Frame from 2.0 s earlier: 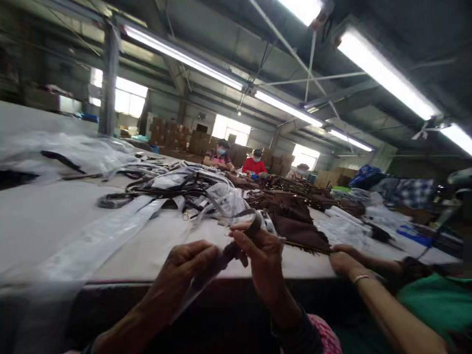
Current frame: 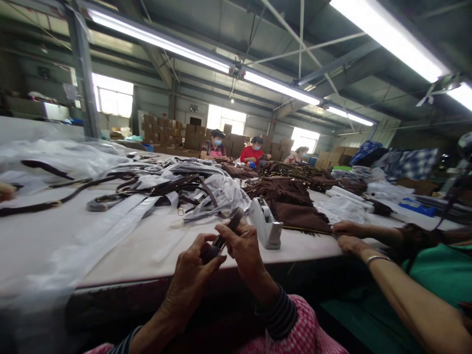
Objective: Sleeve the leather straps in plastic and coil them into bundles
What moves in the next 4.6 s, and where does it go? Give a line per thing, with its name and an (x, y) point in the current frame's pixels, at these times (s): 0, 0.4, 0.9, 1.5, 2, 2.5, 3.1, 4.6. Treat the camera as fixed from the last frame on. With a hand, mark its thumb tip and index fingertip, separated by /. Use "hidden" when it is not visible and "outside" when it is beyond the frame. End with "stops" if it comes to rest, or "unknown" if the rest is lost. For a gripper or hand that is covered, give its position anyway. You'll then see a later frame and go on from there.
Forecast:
leather strap in clear plastic sleeve: (213, 251) (214, 255) (215, 263) (213, 263) (210, 264) (210, 273) (213, 247) (180, 210)
left hand: (226, 252)/(220, 240) (227, 249)/(226, 238) (222, 274)/(216, 282) (224, 267)/(224, 278) (206, 264)/(211, 265) (205, 274)/(211, 264) (222, 248)/(217, 276) (207, 174)/(204, 193)
right hand: (216, 224)/(218, 231) (215, 232)/(212, 238) (221, 237)/(225, 246) (219, 238)/(223, 245) (228, 255)/(229, 262) (232, 273)/(227, 277) (213, 241)/(213, 240) (238, 152)/(216, 160)

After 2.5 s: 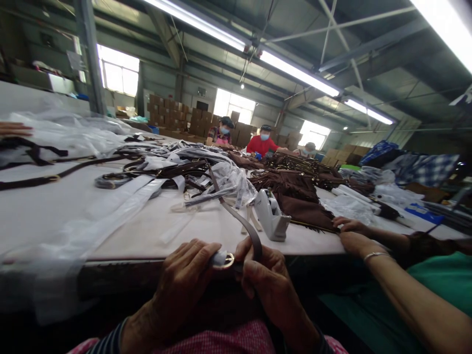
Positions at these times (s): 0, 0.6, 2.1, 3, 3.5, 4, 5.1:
leather strap in clear plastic sleeve: (221, 260) (227, 235) (195, 194) (169, 164) (189, 174) (190, 183) (250, 167)
left hand: (215, 260)/(221, 251) (237, 237)/(229, 264) (227, 156)/(221, 178) (217, 88)/(210, 104) (210, 130)/(212, 153) (250, 28)/(246, 66) (355, 43)/(319, 63)
right hand: (245, 262)/(239, 265) (228, 229)/(227, 228) (261, 135)/(234, 143) (209, 64)/(185, 80) (280, 43)/(260, 54) outside/(265, 17) outside/(252, 8)

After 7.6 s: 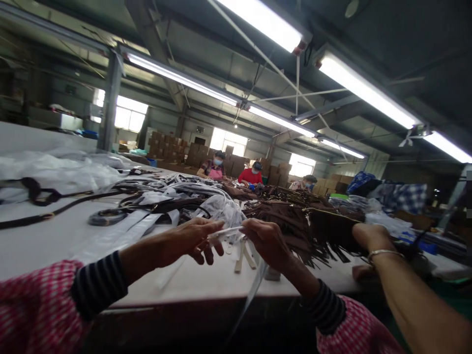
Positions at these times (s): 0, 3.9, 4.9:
leather strap in clear plastic sleeve: (235, 232) (259, 239) (283, 240)
left hand: (230, 223)/(225, 245) (262, 210)/(240, 215) (275, 239)/(247, 244)
right hand: (240, 229)/(241, 235) (291, 260)/(276, 257) (277, 226)/(280, 242)

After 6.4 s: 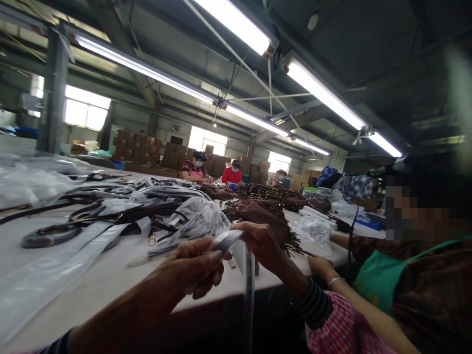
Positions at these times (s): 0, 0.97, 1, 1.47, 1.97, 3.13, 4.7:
leather strap in clear plastic sleeve: (232, 239) (233, 262) (233, 262) (239, 266) (236, 262) (253, 293) (233, 245)
left hand: (224, 250)/(229, 260) (230, 287)/(235, 284) (229, 288)/(234, 284) (238, 277)/(238, 289) (242, 271)/(245, 285) unknown
right hand: (237, 231)/(227, 230) (238, 249)/(234, 256) (239, 248)/(234, 255) (244, 256)/(236, 257) (243, 252)/(237, 259) (262, 288)/(257, 301) (234, 269)/(229, 269)

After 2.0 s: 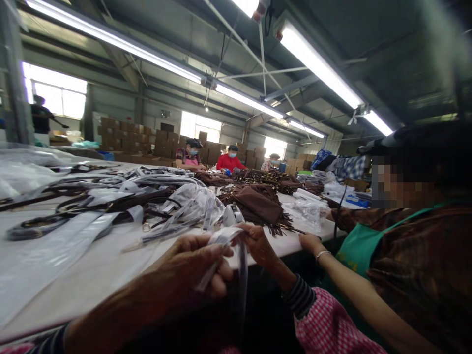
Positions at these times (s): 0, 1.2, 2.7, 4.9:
leather strap in clear plastic sleeve: (225, 241) (241, 267) (221, 225) (214, 261)
right hand: (233, 232)/(227, 238) (249, 262)/(245, 274) (222, 247)/(219, 247) (219, 291)/(216, 278)

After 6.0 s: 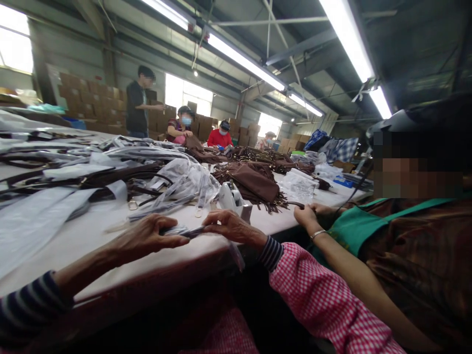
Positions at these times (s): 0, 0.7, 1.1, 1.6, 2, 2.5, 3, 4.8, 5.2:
leather strap in clear plastic sleeve: (188, 233) (199, 244) (209, 236) (201, 231) (197, 227) (186, 230) (183, 241) (184, 234) (189, 233)
left hand: (188, 240)/(169, 245) (192, 244)/(168, 247) (203, 236)/(183, 240) (197, 231)/(173, 236) (192, 226)/(165, 229) (188, 238)/(165, 238) (175, 259)/(171, 253) (178, 243)/(183, 241) unknown
right hand: (201, 231)/(201, 234) (217, 246)/(217, 251) (213, 233)/(217, 239) (228, 232)/(217, 229) (210, 224)/(210, 232) (201, 238)/(201, 236) (196, 241)/(185, 232) (194, 246)/(184, 238) (195, 248)/(186, 234)

